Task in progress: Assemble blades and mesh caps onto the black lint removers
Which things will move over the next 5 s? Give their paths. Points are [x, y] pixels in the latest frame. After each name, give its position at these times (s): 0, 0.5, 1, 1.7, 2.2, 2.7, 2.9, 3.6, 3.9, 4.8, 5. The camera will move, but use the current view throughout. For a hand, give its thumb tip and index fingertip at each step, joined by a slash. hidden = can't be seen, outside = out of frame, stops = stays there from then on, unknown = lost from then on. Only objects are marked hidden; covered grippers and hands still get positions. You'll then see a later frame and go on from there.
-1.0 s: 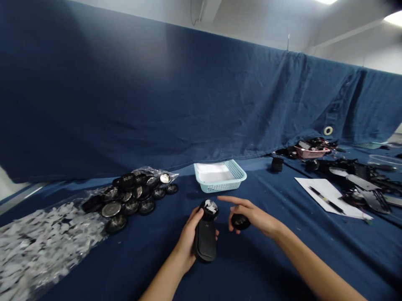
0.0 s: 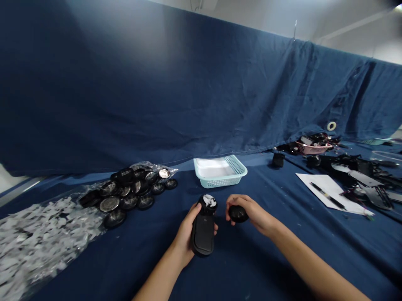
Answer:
black lint remover body: [203, 229] [199, 233] [198, 230] [205, 235] [208, 238] [211, 240] [211, 242] [211, 243] [211, 243] [209, 237] [208, 237]
white blade rotor: [210, 200] [210, 203] [205, 200] [214, 206] [218, 208] [221, 212] [221, 213] [226, 217] [226, 218] [228, 205] [231, 200]
black-rimmed metal mesh cap: [238, 213] [229, 219] [230, 217] [232, 221] [236, 211] [237, 213] [236, 215] [237, 218] [237, 218] [244, 207] [247, 206]
left hand: [203, 204]/[211, 208] [199, 206]/[215, 213] [197, 205]/[212, 208] [206, 207]/[213, 205] [210, 209]/[214, 204] [214, 212]/[216, 206] [214, 214]/[215, 207] [218, 216]/[217, 206] [218, 216]/[217, 207] [211, 210]/[213, 203] [210, 209]/[212, 203]
right hand: [230, 201]/[228, 208] [220, 212]/[215, 193] [219, 217]/[211, 199] [224, 223]/[211, 202] [223, 214]/[218, 200] [223, 223]/[219, 205] [225, 223]/[219, 205] [230, 223]/[224, 208] [233, 225]/[227, 210] [233, 213]/[228, 194] [236, 205]/[229, 193]

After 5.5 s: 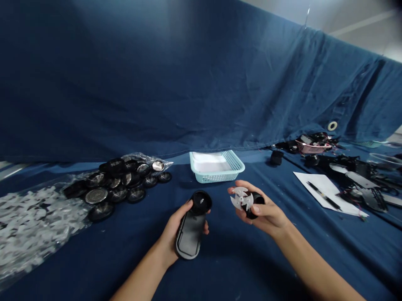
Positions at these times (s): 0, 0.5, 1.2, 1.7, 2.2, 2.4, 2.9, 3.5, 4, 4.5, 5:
black lint remover body: [192, 229] [192, 230] [197, 233] [197, 234] [198, 236] [198, 237] [197, 237] [194, 229] [195, 230] [194, 228] [191, 222]
white blade rotor: [241, 199] [244, 201] [214, 206] [215, 206] [214, 209] [215, 210] [214, 209] [205, 200] [209, 205] [207, 201] [193, 194]
black-rimmed metal mesh cap: [254, 205] [256, 206] [232, 208] [231, 210] [230, 209] [231, 209] [230, 208] [228, 213] [228, 213] [225, 216] [237, 203]
left hand: [194, 201]/[207, 210] [195, 202]/[207, 209] [206, 211]/[202, 196] [206, 210]/[202, 196] [207, 211]/[204, 199] [206, 212]/[204, 200] [205, 211]/[203, 198] [197, 203]/[195, 193] [200, 205]/[199, 194] [199, 204]/[198, 194] [187, 198]/[201, 199]
right hand: [253, 210]/[238, 183] [254, 212]/[236, 189] [218, 215]/[215, 198] [216, 216]/[214, 200] [214, 220]/[213, 203] [214, 221]/[212, 204] [214, 221]/[212, 202] [214, 218]/[208, 202] [219, 221]/[209, 197] [219, 226]/[207, 198] [235, 195]/[224, 191]

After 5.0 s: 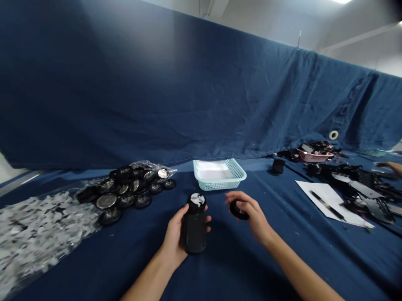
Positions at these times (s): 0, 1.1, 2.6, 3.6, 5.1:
black lint remover body: [195, 227] [197, 241] [197, 242] [197, 242] [202, 241]
white blade rotor: [197, 200] [203, 213] [204, 214] [204, 214] [212, 213]
black-rimmed metal mesh cap: [239, 210] [232, 226] [236, 226] [235, 227] [224, 213]
left hand: [192, 204]/[204, 205] [193, 205]/[209, 220] [195, 206]/[210, 221] [195, 205]/[209, 222] [202, 212]/[209, 208]
right hand: [237, 202]/[226, 198] [223, 222]/[217, 222] [226, 218]/[222, 225] [227, 217]/[219, 217] [220, 218]/[217, 200]

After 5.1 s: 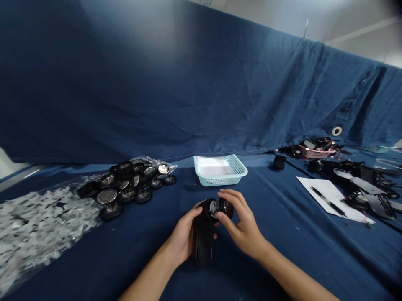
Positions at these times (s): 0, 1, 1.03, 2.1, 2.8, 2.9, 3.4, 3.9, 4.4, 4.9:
black-rimmed metal mesh cap: [225, 208] [216, 211] [216, 211] [211, 205] [212, 205] [213, 206] [217, 209] stops
left hand: [202, 207]/[210, 203] [204, 207]/[212, 211] [204, 207]/[213, 213] [199, 203]/[210, 213] [200, 202]/[215, 216] [201, 203]/[215, 216] [203, 205]/[215, 214] [203, 205]/[214, 210] [207, 208]/[210, 202] [210, 208]/[207, 201]
right hand: [221, 214]/[218, 196] [214, 224]/[212, 196] [215, 224]/[212, 195] [214, 221]/[215, 195] [218, 218]/[218, 194] [217, 218]/[218, 193] [219, 222]/[213, 199] [219, 221]/[216, 200] [218, 214]/[218, 203] [219, 211]/[221, 212]

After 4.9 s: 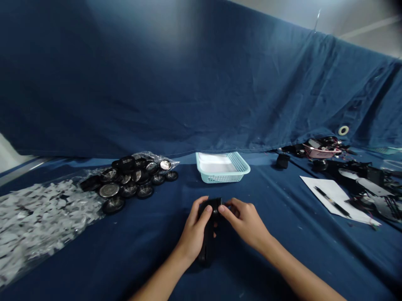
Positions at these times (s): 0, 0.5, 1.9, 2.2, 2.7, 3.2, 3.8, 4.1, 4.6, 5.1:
black lint remover body: [207, 234] [204, 230] [206, 234] [206, 234] [207, 235] [206, 236] [206, 236] [205, 235] [217, 233] [229, 244]
black-rimmed metal mesh cap: [220, 207] [214, 201] [223, 210] [220, 207] [223, 208] [223, 210] [221, 209] [220, 207] [211, 196] [215, 212]
left hand: [212, 205]/[208, 198] [203, 200]/[201, 195] [212, 204]/[215, 202] [210, 203]/[214, 202] [213, 204]/[215, 203] [211, 204]/[216, 204] [209, 204]/[214, 202] [206, 202]/[214, 201] [198, 203]/[203, 201] [226, 233]/[214, 198]
right hand: [221, 208]/[222, 209] [223, 208]/[222, 189] [225, 205]/[221, 200] [221, 216]/[218, 199] [221, 211]/[222, 203] [223, 217]/[219, 201] [219, 223]/[220, 198] [216, 223]/[222, 191] [218, 210]/[209, 202] [222, 205]/[207, 235]

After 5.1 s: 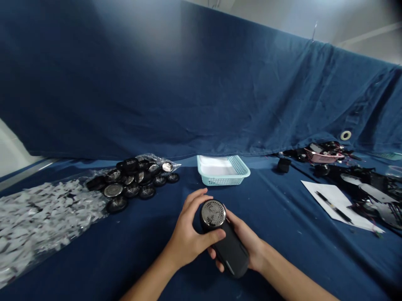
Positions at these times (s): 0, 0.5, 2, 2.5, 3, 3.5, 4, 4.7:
black lint remover body: [227, 245] [224, 256] [224, 240] [225, 239] [226, 227] [209, 218] [198, 206] [203, 208]
black-rimmed metal mesh cap: [214, 213] [206, 223] [208, 214] [209, 216] [207, 212] hidden hidden hidden
left hand: [223, 233]/[213, 199] [219, 255]/[221, 216] [214, 228]/[206, 201] [214, 228]/[206, 204] [211, 223]/[206, 200] [192, 219]/[194, 193] [197, 213]/[186, 197] [192, 213]/[183, 197]
right hand: [221, 207]/[205, 236] [216, 212]/[201, 259] [220, 215]/[209, 212] [221, 207]/[206, 223] [227, 205]/[216, 199] [222, 212]/[218, 197] [220, 212]/[215, 202] [215, 225]/[218, 197]

